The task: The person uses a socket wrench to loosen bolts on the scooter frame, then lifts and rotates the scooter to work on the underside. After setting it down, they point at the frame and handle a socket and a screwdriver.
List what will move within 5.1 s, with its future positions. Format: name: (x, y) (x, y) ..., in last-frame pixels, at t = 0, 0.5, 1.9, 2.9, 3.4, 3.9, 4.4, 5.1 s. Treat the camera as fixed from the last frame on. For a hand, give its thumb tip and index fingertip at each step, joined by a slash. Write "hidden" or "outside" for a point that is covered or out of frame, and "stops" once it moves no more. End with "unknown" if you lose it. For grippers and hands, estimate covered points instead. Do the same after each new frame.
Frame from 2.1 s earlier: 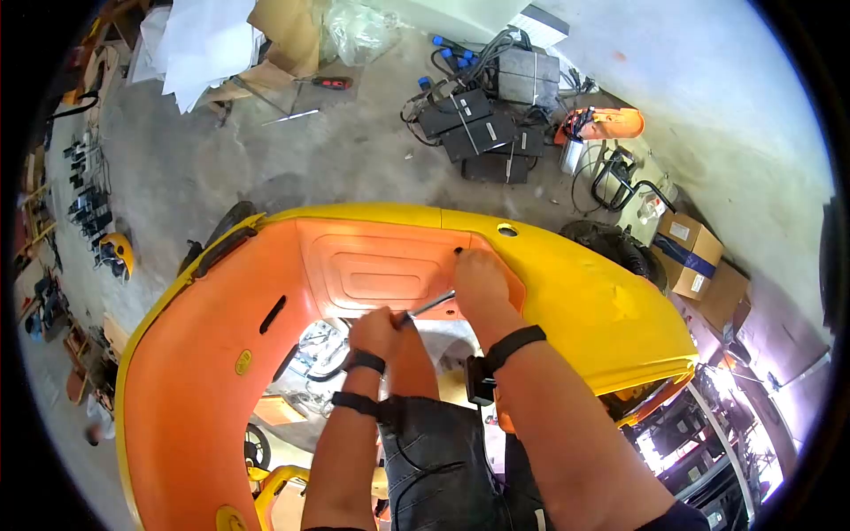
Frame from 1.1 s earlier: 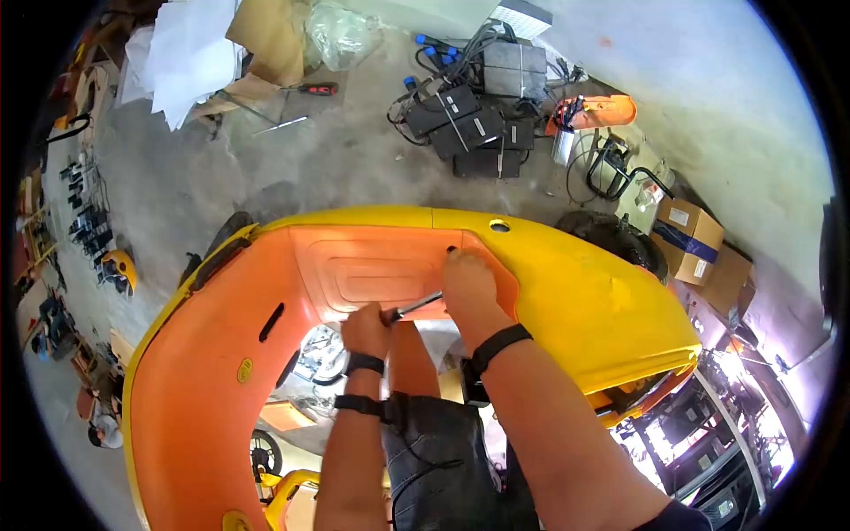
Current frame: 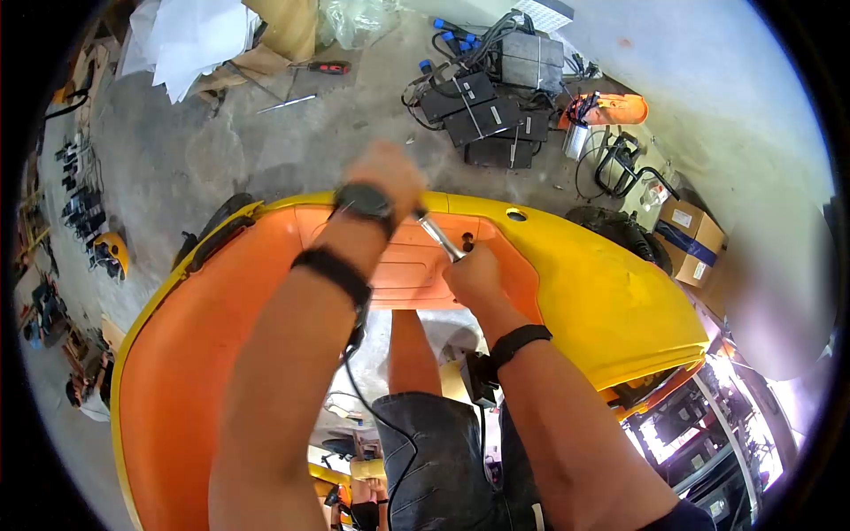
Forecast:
chrome ratchet socket wrench with red and black handle: (433, 232) (414, 270) (504, 445) (441, 356) (448, 347) (451, 351) (432, 345) (447, 350)
left hand: (410, 194)/(403, 190) (376, 262)/(365, 265) (457, 421)/(454, 427) (420, 370)/(413, 369) (432, 360)/(426, 360) (439, 363)/(433, 362) (408, 354)/(399, 351) (433, 364)/(425, 361)
right hand: (448, 260)/(466, 252) (466, 264)/(472, 257) (537, 471)/(553, 427) (462, 330)/(469, 321) (465, 317)/(473, 309) (462, 316)/(471, 307) (461, 312)/(459, 320) (461, 307)/(470, 315)

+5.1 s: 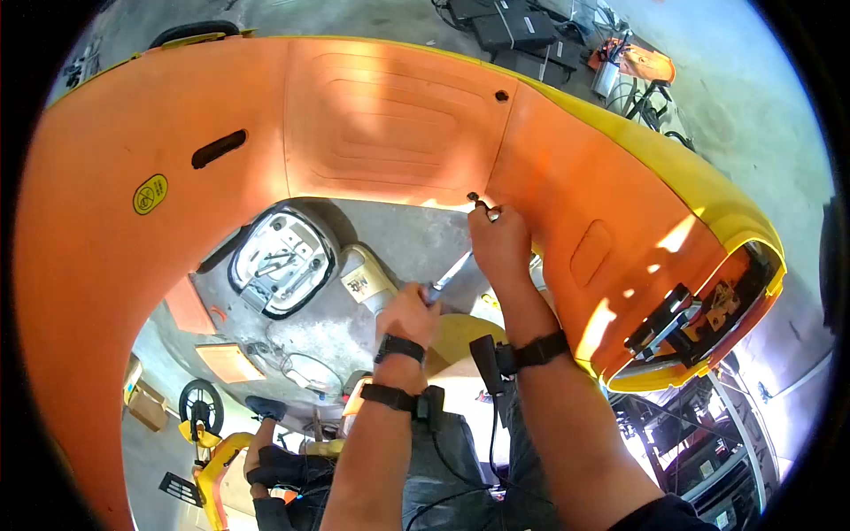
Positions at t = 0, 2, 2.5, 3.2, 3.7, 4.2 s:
chrome ratchet socket wrench with red and black handle: (450, 273) (430, 188) (436, 187) (423, 195) (434, 262) (421, 197)
left hand: (427, 296)/(415, 292) (407, 153)/(400, 155) (424, 152)/(410, 147) (410, 150)/(401, 145) (389, 271)/(379, 272) (394, 180)/(377, 173)
right hand: (479, 205)/(489, 223) (485, 200)/(468, 215) (483, 209)/(470, 218) (478, 213)/(464, 221) (487, 202)/(483, 217) (477, 206)/(468, 218)

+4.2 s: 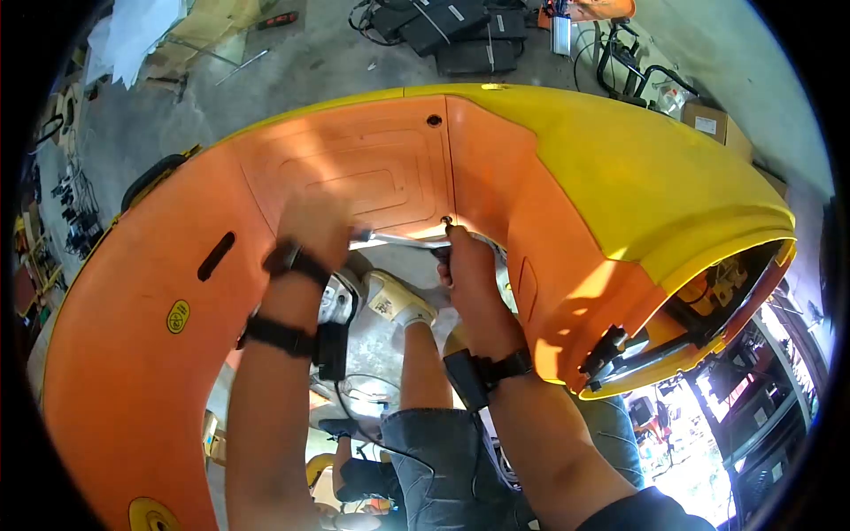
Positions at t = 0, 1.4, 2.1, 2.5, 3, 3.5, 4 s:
chrome ratchet socket wrench with red and black handle: (393, 240) (384, 255) (394, 222) (381, 253) (412, 291) (398, 224) (402, 215)
left hand: (364, 235)/(348, 232) (372, 250)/(365, 240) (360, 198)/(358, 189) (344, 229)/(337, 223) (394, 307)/(382, 306) (365, 197)/(350, 199) (386, 171)/(378, 163)

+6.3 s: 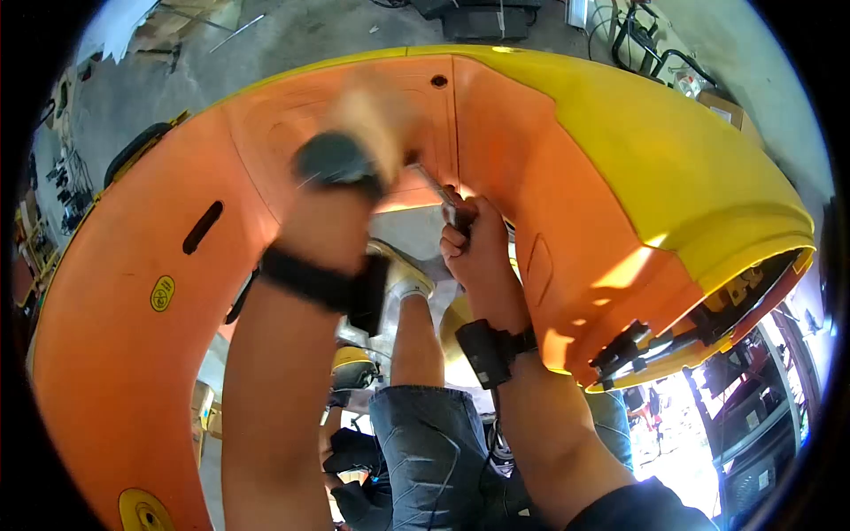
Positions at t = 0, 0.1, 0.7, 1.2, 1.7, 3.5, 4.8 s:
chrome ratchet socket wrench with red and black handle: (432, 185) (386, 238) (448, 187) (392, 205) (420, 263) (427, 173) (409, 259)
left hand: (401, 136)/(394, 130) (360, 242)/(352, 244) (417, 120)/(407, 118) (359, 180)/(356, 175) (390, 279)/(383, 277) (411, 118)/(411, 114) (382, 275)/(372, 272)
right hand: (464, 192)/(455, 202) (441, 195)/(445, 213) (463, 197)/(454, 200) (450, 202)/(441, 212) (448, 200)/(455, 215) (456, 199)/(447, 205) (448, 201)/(451, 217)

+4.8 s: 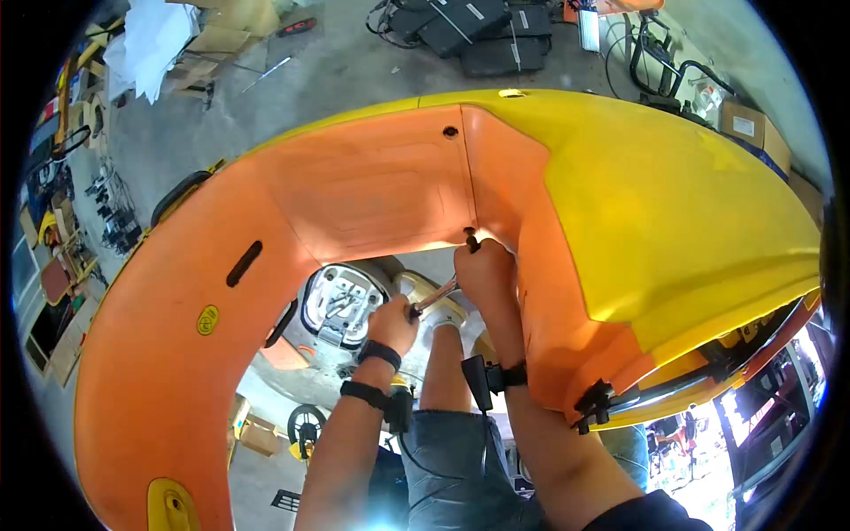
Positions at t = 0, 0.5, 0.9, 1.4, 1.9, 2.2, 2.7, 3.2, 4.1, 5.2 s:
chrome ratchet socket wrench with red and black handle: (434, 296) (412, 235) (408, 252) (419, 290) (486, 388) (510, 419) (589, 476) (742, 460) (774, 443) (742, 390)
orange and yellow electric scooter: (375, 190) (375, 190) (375, 190) (375, 190) (375, 190) (375, 190) (375, 190) (375, 190) (354, 191) (282, 190)
left hand: (410, 310)/(402, 306) (383, 206)/(374, 194) (395, 220)/(398, 212) (367, 299)/(363, 300) (451, 386)/(446, 387) (473, 394)/(468, 390) (459, 440)/(460, 421) unknown
right hand: (468, 243)/(473, 257) (470, 241)/(459, 254) (468, 248)/(459, 255) (463, 253)/(464, 265) (522, 367)/(518, 372) (552, 416)/(556, 411) (636, 476)/(656, 459) unknown

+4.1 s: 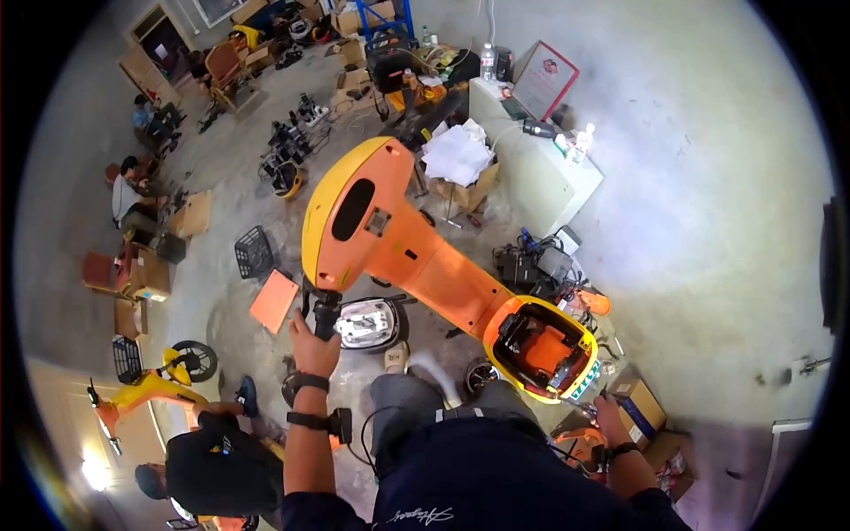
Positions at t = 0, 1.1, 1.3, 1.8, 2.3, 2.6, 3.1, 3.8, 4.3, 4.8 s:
chrome ratchet socket wrench with red and black handle: (584, 410) (566, 440) (557, 447) (549, 433) (564, 478) (548, 497) (554, 480) (525, 385) (564, 469) (517, 496)
orange and yellow electric scooter: (449, 285) (430, 258) (422, 258) (414, 258) (416, 259) (419, 257) (404, 255) (402, 253) (418, 252) (434, 256)
left hand: (332, 331)/(293, 306) (301, 223)/(281, 187) (281, 256)/(257, 220) (269, 282)/(247, 253) (241, 264)/(226, 232) (241, 268)/(227, 240) (245, 273)/(228, 240) (245, 271)/(228, 238) (244, 275)/(230, 246) (257, 285)/(231, 258)
right hand: (598, 393)/(594, 395) (593, 446)/(592, 448) (588, 463)/(585, 468) (579, 435)/(587, 431) (580, 475)/(580, 478) (562, 493)/(567, 496) (562, 469)/(576, 463) (550, 387)/(556, 387) (575, 468)/(580, 469) (524, 501)/(525, 505)

